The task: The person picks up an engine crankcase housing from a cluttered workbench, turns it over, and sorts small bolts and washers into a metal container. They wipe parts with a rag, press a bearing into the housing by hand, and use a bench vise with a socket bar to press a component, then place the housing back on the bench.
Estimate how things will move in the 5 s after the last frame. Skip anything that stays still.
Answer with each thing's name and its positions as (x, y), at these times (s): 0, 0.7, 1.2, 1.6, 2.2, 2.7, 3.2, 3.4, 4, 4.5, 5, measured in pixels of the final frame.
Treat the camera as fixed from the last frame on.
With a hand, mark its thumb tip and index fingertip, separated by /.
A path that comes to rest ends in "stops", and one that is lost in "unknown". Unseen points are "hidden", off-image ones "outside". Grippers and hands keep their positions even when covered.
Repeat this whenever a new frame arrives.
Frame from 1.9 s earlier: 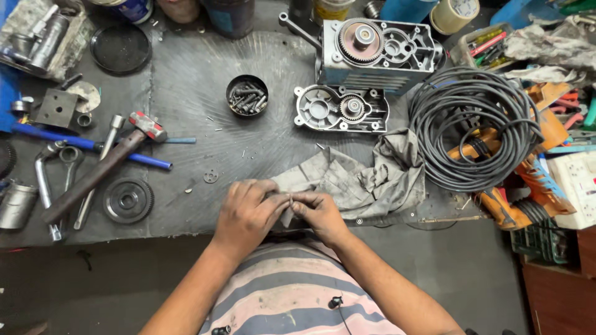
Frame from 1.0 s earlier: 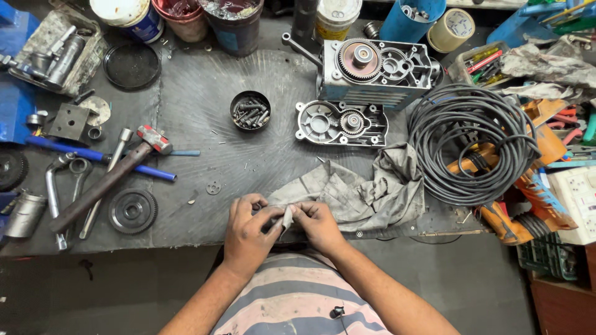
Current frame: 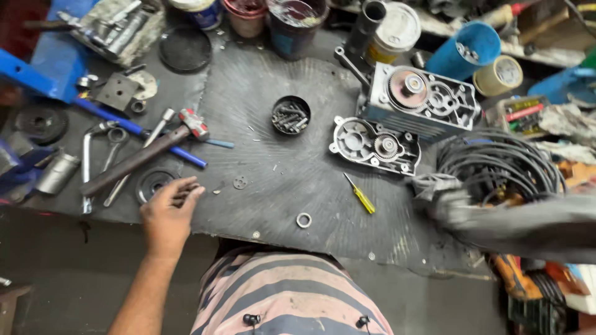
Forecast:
grey cloth rag: (418, 204) (484, 187) stops
small metal spacer ring: (304, 221) (304, 221) (304, 221) (304, 221) (304, 221) (304, 221) (322, 219) (235, 199) outside outside outside
tiny metal shaft key: (194, 187) (212, 190) (179, 284) outside outside hidden hidden hidden hidden hidden hidden
left hand: (202, 191)/(196, 183) (214, 193)/(211, 188) (183, 284)/(189, 279) outside outside (110, 293)/(125, 280) (117, 265)/(134, 253) (81, 304)/(103, 291) outside outside outside

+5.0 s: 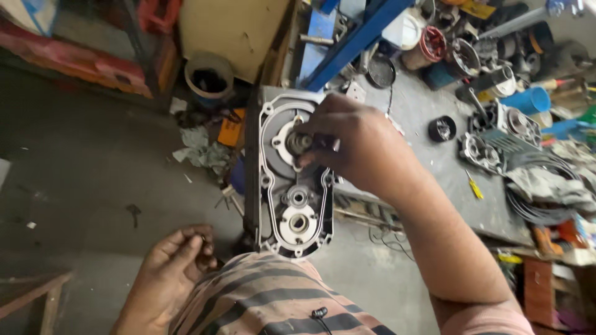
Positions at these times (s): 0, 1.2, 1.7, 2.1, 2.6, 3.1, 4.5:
tiny metal shaft key: hidden hidden (275, 234) (275, 224) (337, 198) (334, 169) (315, 139)
left hand: (195, 243)/(205, 235) (265, 146)/(268, 121) (230, 227)/(250, 196) (248, 238)/(262, 179) (296, 168)/(304, 130) (290, 164)/(290, 130) (300, 153)/(296, 121)
right hand: (303, 164)/(296, 127) (321, 165)/(331, 130) (271, 250)/(283, 231) (253, 246)/(256, 229) (334, 211)/(344, 204) (341, 181)/(344, 170) (319, 145)/(323, 135)

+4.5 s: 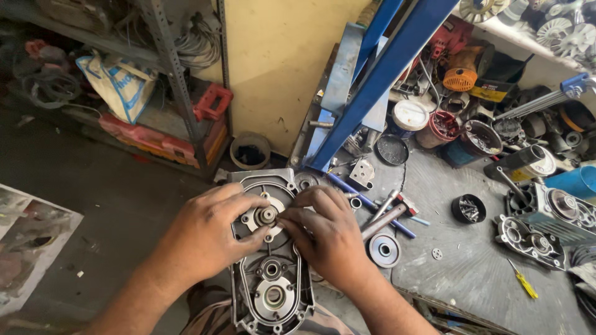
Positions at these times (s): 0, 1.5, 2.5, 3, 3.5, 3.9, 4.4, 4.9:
tiny metal shaft key: (277, 219) hidden (197, 215) (213, 222) (259, 217) stops
left hand: (267, 231)/(264, 201) (246, 225)/(245, 201) (175, 209)/(180, 203) (205, 227)/(208, 215) (249, 223)/(254, 211) (251, 222)/(253, 212) (251, 219)/(253, 210) (250, 223)/(255, 206)
right hand: (283, 225)/(285, 215) (278, 223)/(275, 207) (284, 228)/(288, 217) (287, 236)/(289, 201) (279, 241)/(280, 221) (277, 235)/(278, 221) stops

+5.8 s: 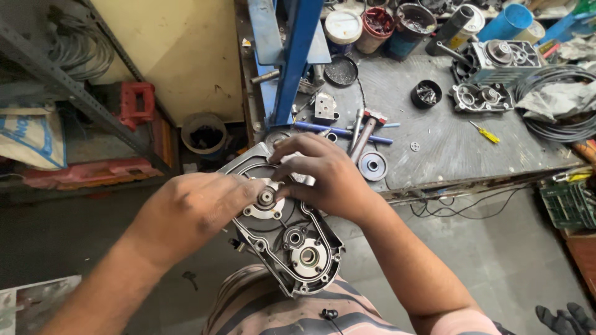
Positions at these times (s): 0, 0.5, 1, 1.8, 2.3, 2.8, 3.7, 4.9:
left hand: (231, 205)/(254, 186) (246, 232)/(248, 196) (254, 219)/(246, 194) (254, 207)/(247, 199) (248, 206)/(243, 190) (259, 221)/(260, 204) (260, 201)/(257, 193) (284, 218)/(264, 201)
right hand: (281, 198)/(283, 183) (306, 211)/(287, 192) (280, 213)/(270, 182) (273, 214)/(263, 188) (279, 202)/(278, 192) (283, 202)/(279, 191) (290, 203)/(284, 192) (317, 212)/(300, 182)

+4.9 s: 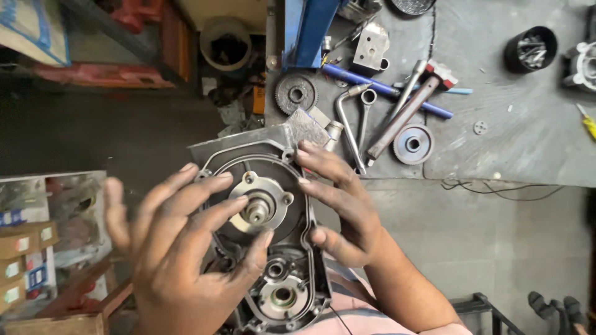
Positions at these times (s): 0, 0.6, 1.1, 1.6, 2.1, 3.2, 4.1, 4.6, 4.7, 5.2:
left hand: (265, 232)/(238, 207) (249, 231)/(222, 215) (260, 227)/(224, 197) (262, 217)/(225, 204) (258, 223)/(223, 199) (218, 215)/(227, 195) (202, 276)/(225, 263) (180, 241)/(196, 244) (182, 241)/(196, 243) (184, 247)/(200, 246)
right hand: (313, 234)/(299, 182) (308, 259)/(289, 185) (306, 245)/(295, 171) (302, 254)/(299, 174) (303, 250)/(303, 169) (281, 219)/(278, 210) outside (277, 239)/(239, 206) (266, 229)/(229, 211) (253, 211)/(247, 200)

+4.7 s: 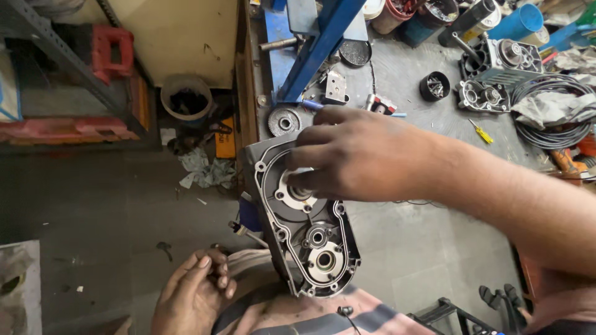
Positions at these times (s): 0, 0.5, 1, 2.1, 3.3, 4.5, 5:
engine crankcase housing: (303, 214) (303, 214) (303, 214) hidden (292, 198) (447, 173) (455, 98)
small metal spacer ring: (300, 187) hidden hidden (427, 156) stops
left hand: (202, 261)/(216, 260) (202, 269)/(217, 265) (162, 247)/(175, 242) (416, 157)/(417, 154) (254, 223)/(274, 226) (426, 175)/(385, 123) (436, 67)/(416, 66)
right hand: (323, 193)/(294, 185) (310, 183)/(306, 176) (347, 210)/(328, 177) (428, 163)/(433, 152) (383, 200)/(339, 194) (464, 243)/(430, 181) (461, 123)/(448, 116)

